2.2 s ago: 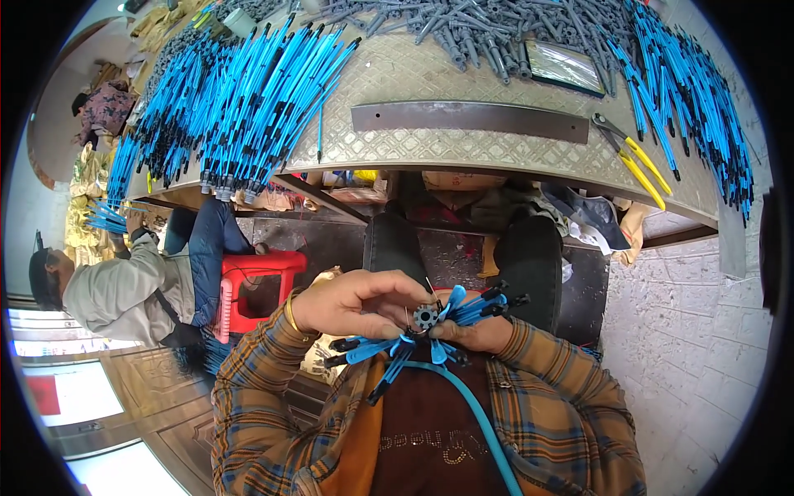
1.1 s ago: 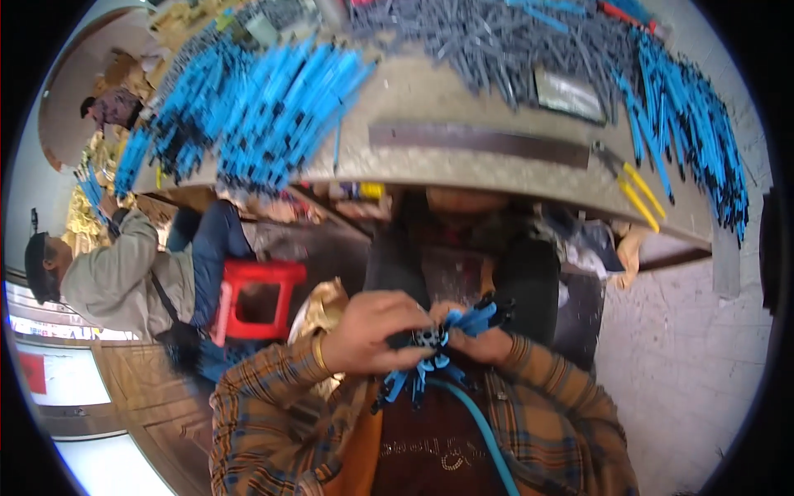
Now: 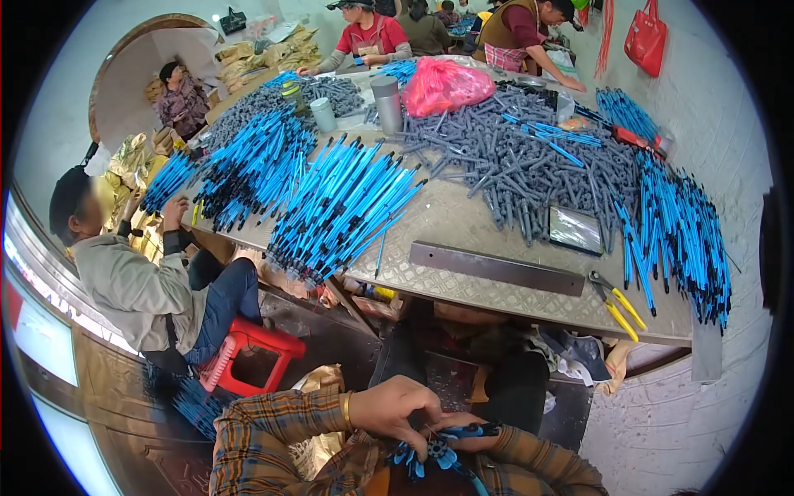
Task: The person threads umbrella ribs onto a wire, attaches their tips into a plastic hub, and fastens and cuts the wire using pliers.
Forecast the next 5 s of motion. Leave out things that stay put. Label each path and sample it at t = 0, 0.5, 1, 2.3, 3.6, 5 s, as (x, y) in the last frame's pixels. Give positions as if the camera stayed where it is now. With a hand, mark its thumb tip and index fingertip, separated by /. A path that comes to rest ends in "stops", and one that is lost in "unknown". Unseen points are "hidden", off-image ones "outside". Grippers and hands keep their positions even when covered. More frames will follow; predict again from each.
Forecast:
blue umbrella rib bundle with gray hub: (437, 449) (452, 390) (412, 355) (428, 367) (445, 364) (436, 367)
yellow-handled pliers: (614, 301) (614, 301) (614, 301) (614, 301) (613, 292) (493, 359)
left hand: (421, 454)/(439, 418) (426, 366)/(414, 332) (421, 367)/(417, 343) (437, 377)/(435, 364) (450, 385)/(447, 375) (449, 399)/(459, 374)
right hand: (437, 449)/(419, 433) (452, 404)/(445, 395) (412, 373)/(419, 353) (455, 397)/(453, 365) (604, 319)/(614, 303) (509, 374)/(500, 357)

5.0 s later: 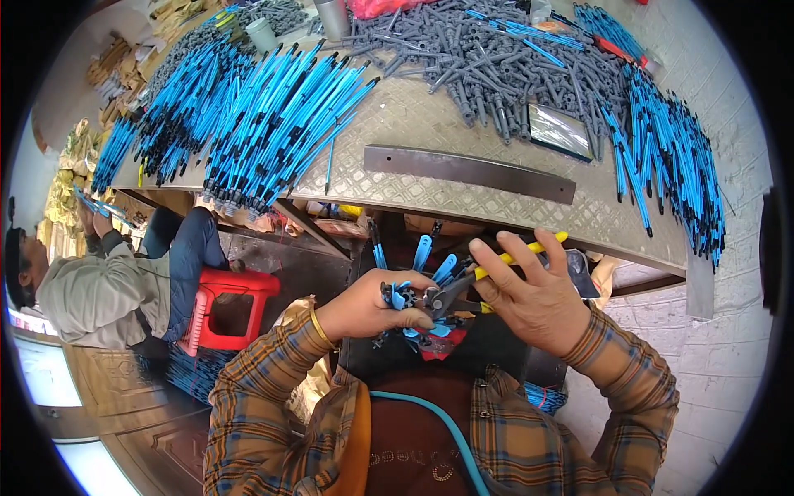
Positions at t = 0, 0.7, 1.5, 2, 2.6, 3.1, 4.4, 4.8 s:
blue umbrella rib bundle with gray hub: (409, 291) (417, 283) (417, 284) (420, 293) (428, 299) (420, 295) (417, 313) (421, 321)
yellow-handled pliers: (478, 280) (475, 288) (478, 323) (472, 349) (477, 344) (473, 323) (460, 347) (473, 345)
left hand: (429, 330)/(438, 297) (431, 320)/(435, 297) (431, 328)/(439, 302) (425, 339)/(440, 308) (430, 344)/(445, 311) (431, 340)/(445, 302) (418, 357)/(445, 323) (426, 360)/(444, 329)
right hand: (497, 295)/(485, 276) (495, 294)/(492, 281) (492, 359)/(465, 353) (489, 370)/(463, 350) (496, 364)/(477, 326) (497, 382)/(474, 360) (471, 363)/(464, 374) (489, 364)/(483, 371)

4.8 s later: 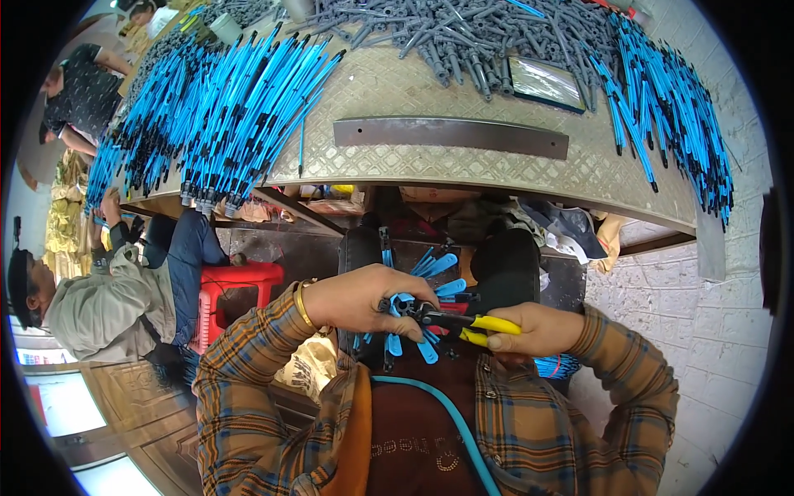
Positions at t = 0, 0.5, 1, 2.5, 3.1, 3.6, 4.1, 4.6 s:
blue umbrella rib bundle with gray hub: (409, 301) (414, 295) (419, 294) (277, 86) (217, 111) hidden hidden hidden
yellow-handled pliers: (466, 325) (473, 318) (475, 317) hidden (619, 169) stops
left hand: (418, 344)/(435, 308) (429, 336)/(437, 297) (424, 343)/(441, 302) (141, 218)/(144, 194) (202, 162)/(200, 145) (209, 120)/(211, 119) (195, 143)/(192, 136) (190, 131)/(198, 132)
right hand: (488, 343)/(484, 349) (490, 346)/(498, 327) (493, 345)/(499, 326) (290, 181)/(289, 166) (215, 101)/(248, 121) (537, 226)/(522, 239) (541, 259)/(528, 271) (544, 282)/(532, 290)

